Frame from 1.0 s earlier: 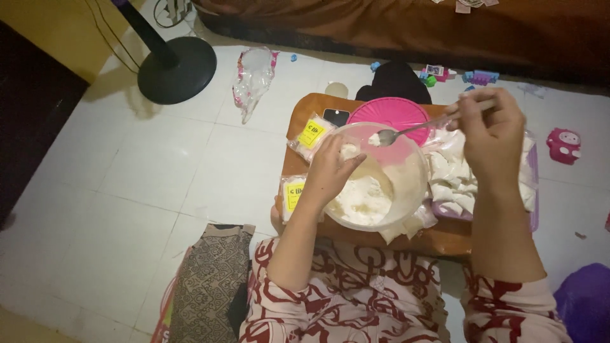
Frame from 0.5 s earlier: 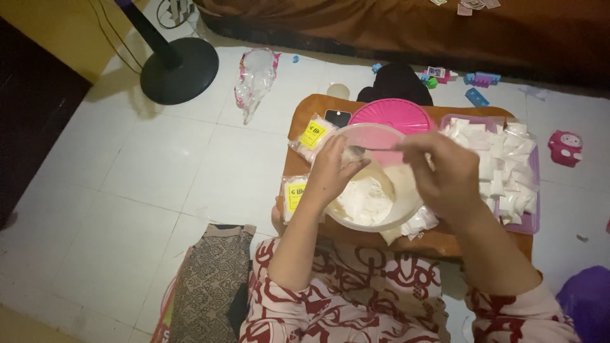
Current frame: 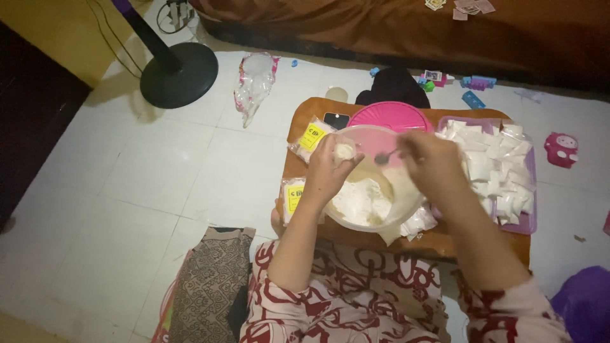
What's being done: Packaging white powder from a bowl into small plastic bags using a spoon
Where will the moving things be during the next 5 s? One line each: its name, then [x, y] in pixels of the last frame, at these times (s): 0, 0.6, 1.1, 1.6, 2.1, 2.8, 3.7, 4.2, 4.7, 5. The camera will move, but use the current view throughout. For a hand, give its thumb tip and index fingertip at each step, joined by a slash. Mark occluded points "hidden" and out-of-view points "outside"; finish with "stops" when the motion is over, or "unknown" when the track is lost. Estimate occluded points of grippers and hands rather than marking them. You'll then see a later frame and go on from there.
metal spoon: [396, 152] [378, 195] [380, 205] stops
small clear plastic bag of white powder: [345, 152] [346, 150] [349, 151] [364, 158] [364, 168] stops
left hand: [364, 153]/[346, 146] [364, 152]/[346, 147] [360, 157]/[347, 145] [371, 169]/[359, 141] [359, 154]/[362, 155] [360, 154]/[360, 156] [360, 155]/[359, 157] [361, 157]/[361, 158] stops
right hand: [407, 155]/[398, 141] [384, 190]/[380, 187] [357, 154]/[362, 151] [386, 150]/[387, 148] [378, 163]/[376, 161] [376, 166]/[378, 165] [376, 170]/[376, 169] [375, 169]/[375, 168] [370, 177]/[373, 174] [373, 176]/[375, 174]

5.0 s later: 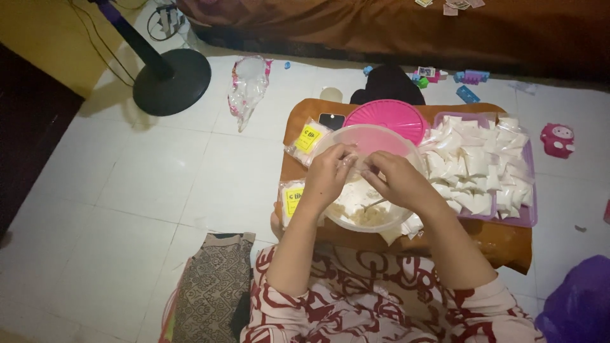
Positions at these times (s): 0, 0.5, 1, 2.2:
left hand: [355, 154]/[356, 158] [358, 165]/[353, 141] [360, 171]/[357, 154] [349, 157]/[335, 150]
right hand: [367, 175]/[368, 173] [370, 172]/[375, 173] [370, 175]/[371, 173] [383, 156]/[385, 156]

